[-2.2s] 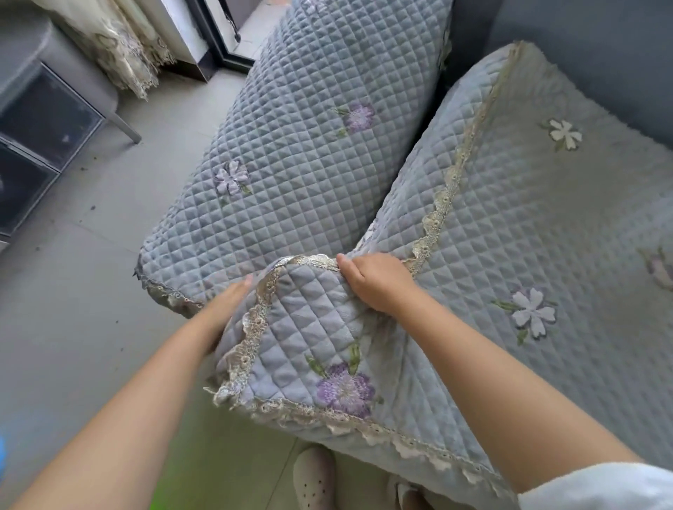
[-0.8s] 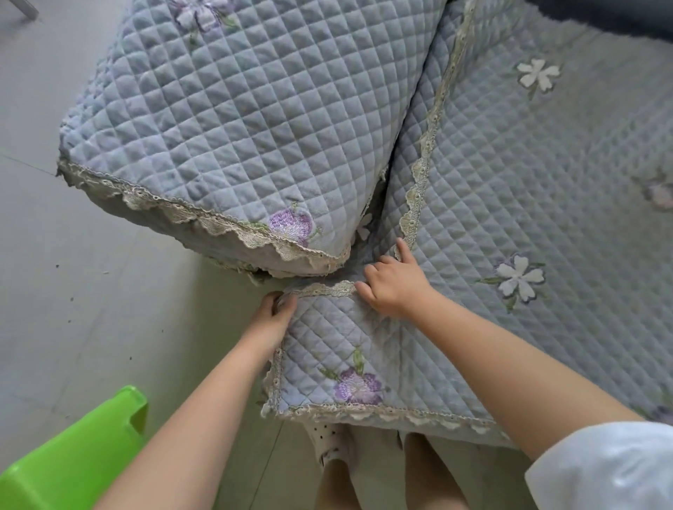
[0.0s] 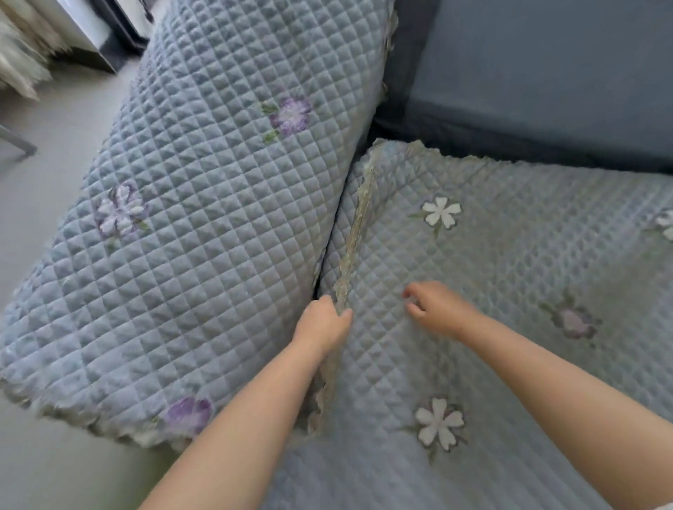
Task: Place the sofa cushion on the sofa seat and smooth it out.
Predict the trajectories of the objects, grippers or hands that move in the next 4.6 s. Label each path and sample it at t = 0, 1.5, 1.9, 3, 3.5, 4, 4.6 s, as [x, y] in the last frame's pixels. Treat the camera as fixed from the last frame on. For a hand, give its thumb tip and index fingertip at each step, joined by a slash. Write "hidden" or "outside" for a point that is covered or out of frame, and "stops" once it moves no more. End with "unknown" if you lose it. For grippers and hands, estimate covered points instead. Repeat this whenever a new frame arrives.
seat cushion in quilted floral cover: [526, 336] [464, 251] [465, 260] [485, 261] [476, 247] [467, 262] [502, 316]
left hand: [350, 304]/[332, 301] [368, 205]/[366, 206] [369, 205]/[367, 208] unknown
right hand: [407, 299]/[405, 295] [392, 141]/[404, 146] [386, 148]/[387, 151] [458, 176]/[470, 182] [450, 175]/[463, 169] [446, 170]/[463, 156] [377, 316]/[388, 292]

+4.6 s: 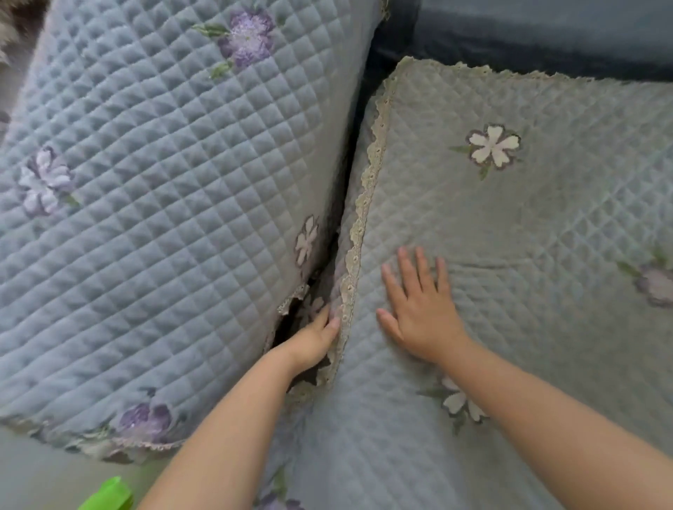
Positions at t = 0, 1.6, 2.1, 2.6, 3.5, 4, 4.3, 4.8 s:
seat cushion in quilted floral cover: [536, 294] hidden hidden [451, 312] [478, 325] [601, 306] stops

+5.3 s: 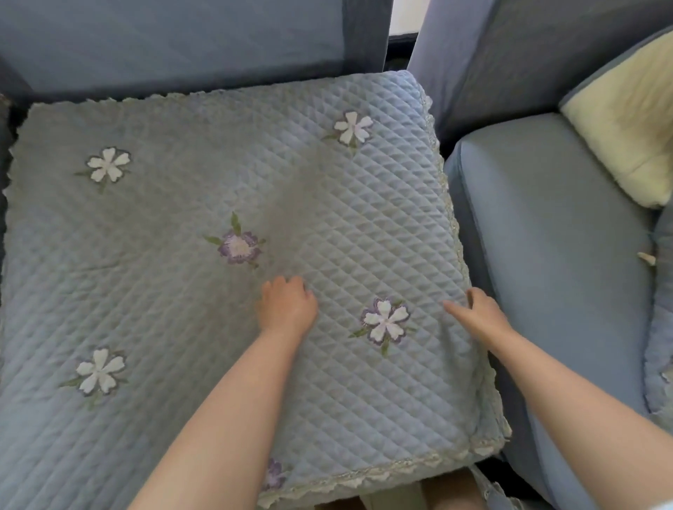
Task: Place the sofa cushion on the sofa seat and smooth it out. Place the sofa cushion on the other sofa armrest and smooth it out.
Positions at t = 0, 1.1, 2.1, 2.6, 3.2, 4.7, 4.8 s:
seat cushion in quilted floral cover: [240, 279] [247, 247] [233, 268] [378, 217] stops
gray quilted cover with yellow lining: [636, 158] [636, 158] [636, 158] [636, 158] outside [559, 205] [484, 156]
left hand: [303, 287]/[296, 284] [243, 199]/[218, 175] [282, 229]/[277, 230] [509, 190]/[486, 194] outside unknown
right hand: [441, 302]/[460, 292] [426, 186]/[441, 219] [387, 235]/[378, 209] [588, 221]/[581, 199] outside outside unknown

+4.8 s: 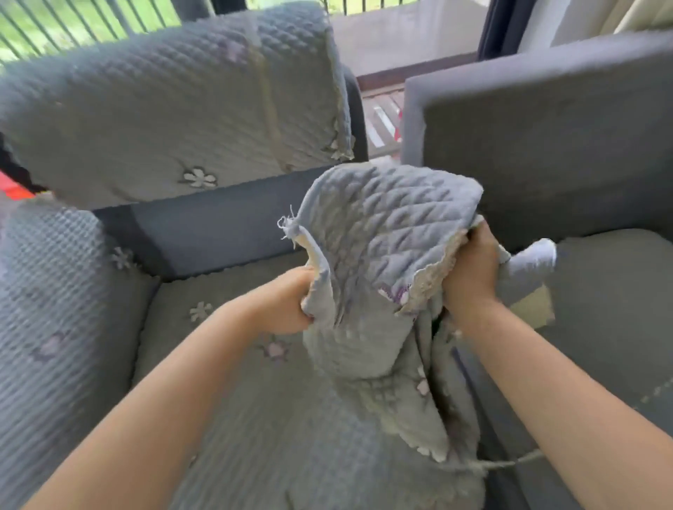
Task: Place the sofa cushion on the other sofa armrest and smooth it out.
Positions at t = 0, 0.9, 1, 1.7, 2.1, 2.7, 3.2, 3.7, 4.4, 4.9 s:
gray quilted cover with yellow lining: [394, 300] [264, 353] [278, 369] [269, 368] stops
plain blue-gray seat cushion: [599, 326] [599, 326] [599, 326] [599, 326] [596, 385] [578, 393] [660, 389] outside outside outside
left hand: [304, 312]/[316, 327] [216, 357]/[233, 340] [256, 353]/[275, 336] [474, 381]/[464, 380] [452, 370]/[463, 385] [459, 373]/[475, 384] [485, 342]/[503, 353] [644, 312]/[638, 332] outside outside
right hand: [453, 213]/[434, 212] [327, 386]/[331, 391] [357, 382]/[355, 392] [572, 433]/[569, 431] [557, 432]/[565, 424] [560, 433]/[569, 423] [611, 421]/[650, 399] outside outside outside

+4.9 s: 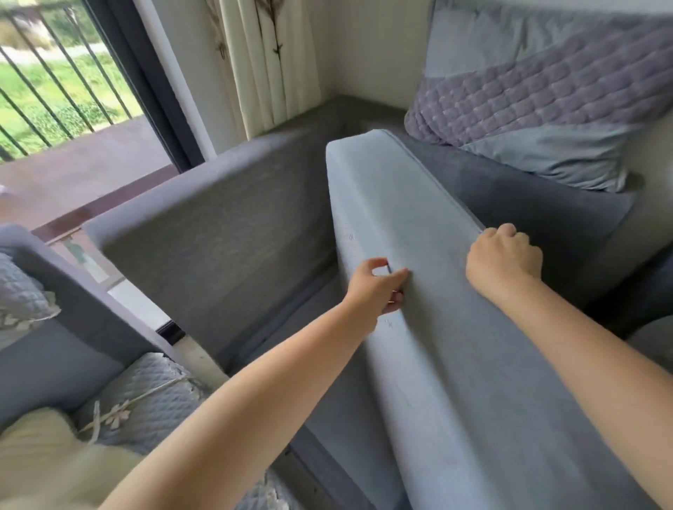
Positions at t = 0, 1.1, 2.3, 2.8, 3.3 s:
gray quilted cover with yellow lining: [53, 463] outside outside hidden [109, 181]
plain blue-gray seat cushion: [473, 347] [457, 295] stops
left hand: [406, 270]/[392, 262] outside outside outside outside
right hand: [479, 246]/[498, 236] outside [95, 365]/[93, 356] [168, 52]/[168, 73] [423, 51]/[412, 51]

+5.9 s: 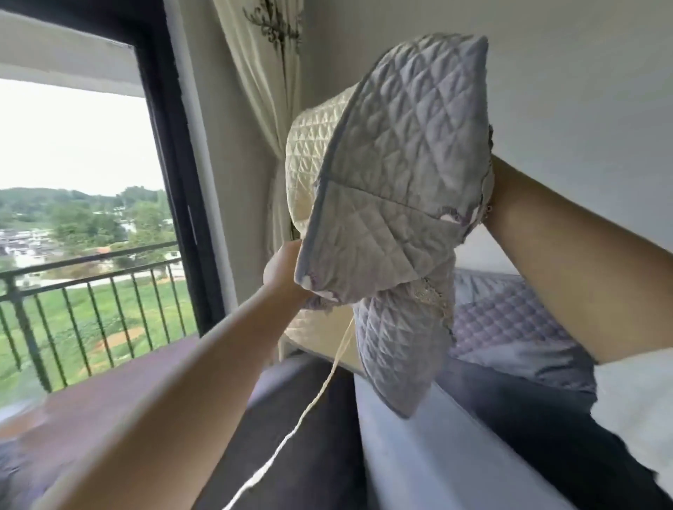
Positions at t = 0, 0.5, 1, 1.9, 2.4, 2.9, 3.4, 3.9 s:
gray quilted cover with yellow lining: hidden hidden [505, 421] [533, 341] [507, 361] [587, 389] [614, 379] [487, 411]

